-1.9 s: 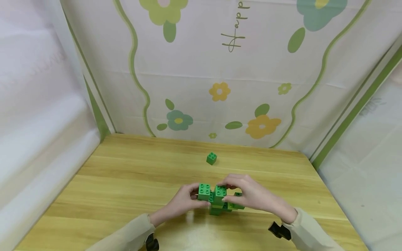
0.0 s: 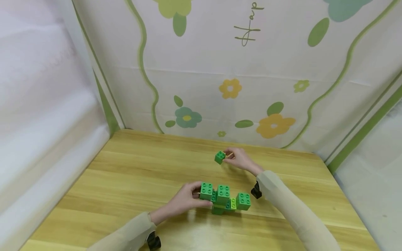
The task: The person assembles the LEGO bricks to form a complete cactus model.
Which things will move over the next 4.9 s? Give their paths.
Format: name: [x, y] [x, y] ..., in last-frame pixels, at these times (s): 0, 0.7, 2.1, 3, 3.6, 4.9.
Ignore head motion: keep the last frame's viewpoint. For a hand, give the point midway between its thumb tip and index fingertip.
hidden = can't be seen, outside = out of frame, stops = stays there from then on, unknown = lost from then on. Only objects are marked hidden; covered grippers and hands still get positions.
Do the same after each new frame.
green square LEGO brick: [220, 157] [220, 158] [230, 168] [236, 177] [235, 182] [226, 189]
right hand: [223, 157] [220, 158] [230, 169] [236, 176] [237, 181] [227, 187]

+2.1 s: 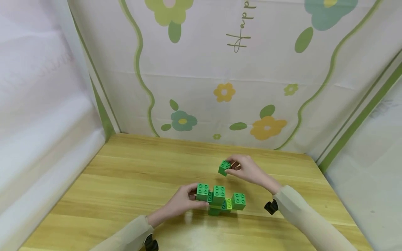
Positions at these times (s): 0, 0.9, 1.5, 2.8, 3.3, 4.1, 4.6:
green square LEGO brick: [224, 168] [230, 175] [229, 180] [220, 186] stops
right hand: [225, 169] [231, 176] [231, 180] [222, 186] [222, 188] [223, 190] [223, 191]

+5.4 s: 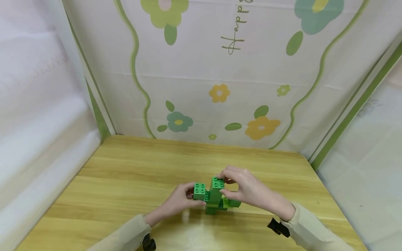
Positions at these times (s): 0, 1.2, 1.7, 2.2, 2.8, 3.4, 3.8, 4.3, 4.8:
green LEGO cactus model: [212, 204] [213, 203] [213, 202] [213, 198] [212, 193] [209, 190] stops
green square LEGO brick: [215, 195] [215, 195] [215, 194] [214, 187] [213, 178] [209, 174] stops
green square LEGO brick: [217, 186] [217, 186] [217, 184] [216, 176] [214, 167] [209, 164] [209, 166] [209, 167] [209, 169]
left hand: [205, 199] [202, 199] [201, 198] [201, 193] [200, 186] [198, 186] stops
right hand: [218, 188] [236, 198] [235, 198] [236, 193] [234, 186] [230, 182] [228, 184] stops

